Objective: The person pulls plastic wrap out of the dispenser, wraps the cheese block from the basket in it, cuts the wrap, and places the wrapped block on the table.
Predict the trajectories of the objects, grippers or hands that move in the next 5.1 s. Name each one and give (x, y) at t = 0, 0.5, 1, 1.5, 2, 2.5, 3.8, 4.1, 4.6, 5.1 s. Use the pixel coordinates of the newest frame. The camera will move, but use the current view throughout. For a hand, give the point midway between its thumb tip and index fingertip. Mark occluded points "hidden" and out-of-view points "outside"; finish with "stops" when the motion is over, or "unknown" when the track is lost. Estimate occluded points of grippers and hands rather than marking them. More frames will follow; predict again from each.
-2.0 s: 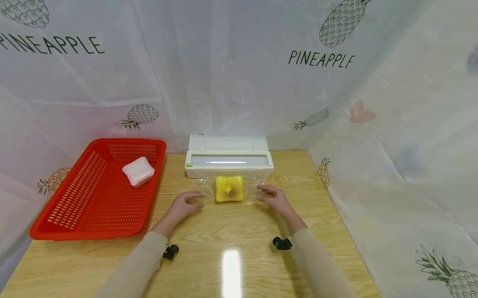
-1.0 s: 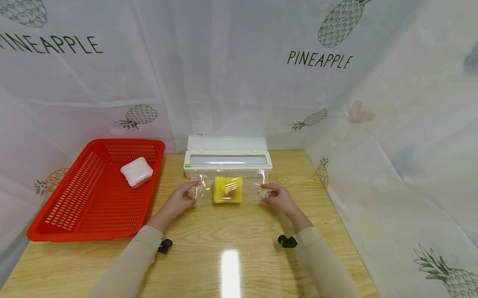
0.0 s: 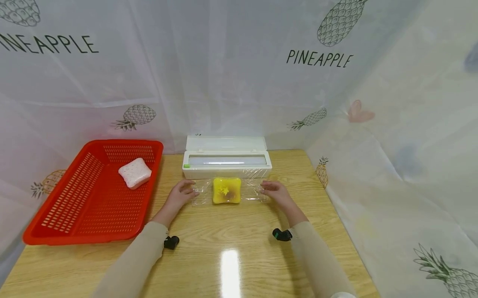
left hand: (195, 190) (199, 192) (199, 195) (197, 197) (194, 192) (189, 177) (188, 173) stops
right hand: (263, 190) (261, 191) (262, 193) (261, 198) (262, 196) (261, 191) (187, 166) (184, 167) (187, 166) (189, 166)

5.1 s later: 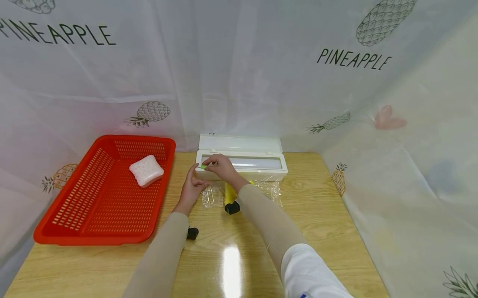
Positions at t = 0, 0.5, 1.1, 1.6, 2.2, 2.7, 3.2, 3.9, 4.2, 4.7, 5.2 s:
green sliding cutter: (204, 166) (212, 166) (232, 167) (246, 167) (265, 168) (268, 168) (269, 169) (276, 168) (278, 168) hidden hidden
right hand: (202, 167) (211, 167) (231, 168) (246, 168) (267, 168) (270, 169) (272, 170) (270, 171) (273, 171) (277, 170) (282, 170)

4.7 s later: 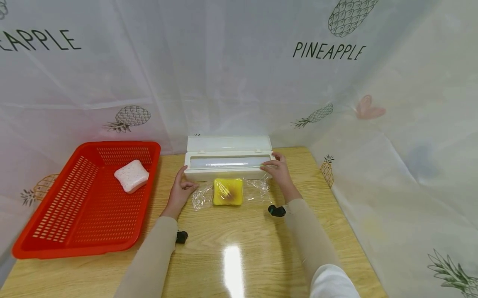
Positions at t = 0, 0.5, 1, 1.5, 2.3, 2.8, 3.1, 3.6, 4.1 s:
yellow cheese block: (229, 192) (229, 192) (229, 192) (229, 192) (229, 192) (229, 192) (226, 197) (222, 208) (224, 208)
clear plastic wrap sheet: (230, 192) (230, 192) (230, 192) (230, 192) (230, 191) (230, 191) (229, 196) (226, 209) (226, 210)
left hand: (190, 176) (191, 176) (190, 176) (185, 177) (199, 190) (195, 189) (193, 189) (193, 192) (185, 192)
right hand: (264, 167) (269, 166) (274, 166) (281, 168) (260, 185) (264, 186) (266, 199) (260, 222) (263, 212)

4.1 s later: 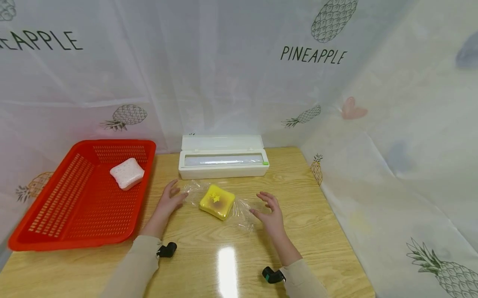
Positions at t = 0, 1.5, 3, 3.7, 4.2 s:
yellow cheese block: (217, 203) (210, 194) (204, 204) stops
clear plastic wrap sheet: (219, 204) (212, 202) (206, 210) (206, 209) (205, 206)
left hand: (179, 189) (200, 197) (193, 207) (212, 244) (211, 237)
right hand: (254, 206) (229, 196) (234, 235) (237, 235) (234, 228)

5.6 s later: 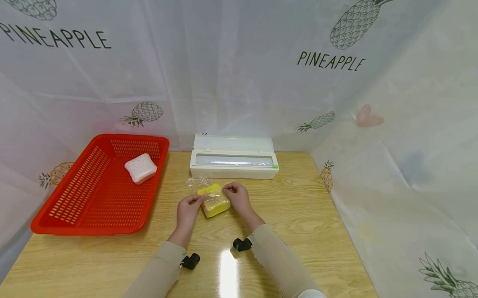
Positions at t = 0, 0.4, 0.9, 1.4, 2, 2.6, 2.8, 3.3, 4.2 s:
yellow cheese block: (214, 200) (214, 200) (213, 203) (213, 202) (212, 199) (219, 208) (224, 214) (226, 216) (222, 219)
clear plastic wrap sheet: (210, 196) (210, 197) (210, 198) (209, 198) (212, 196) (221, 204) (226, 211) (228, 216) (226, 224)
left hand: (202, 199) (204, 201) (208, 202) (207, 205) (207, 200) (216, 207) (222, 212) (224, 210) (217, 195)
right hand: (223, 192) (223, 194) (217, 198) (220, 200) (223, 203) (231, 199) (227, 201) (227, 206) (224, 204)

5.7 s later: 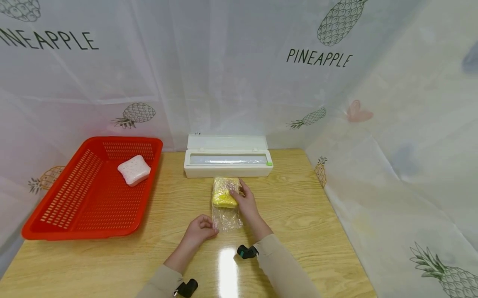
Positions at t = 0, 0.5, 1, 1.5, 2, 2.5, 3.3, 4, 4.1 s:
clear plastic wrap sheet: (226, 204) (225, 206) (226, 206) (226, 207) (227, 208) (227, 203) (228, 194) stops
left hand: (216, 231) (215, 232) (215, 232) (215, 234) (215, 234) (216, 221) (218, 193) stops
right hand: (235, 186) (234, 187) (239, 208) (237, 230) (238, 235) (239, 221) (241, 195) stops

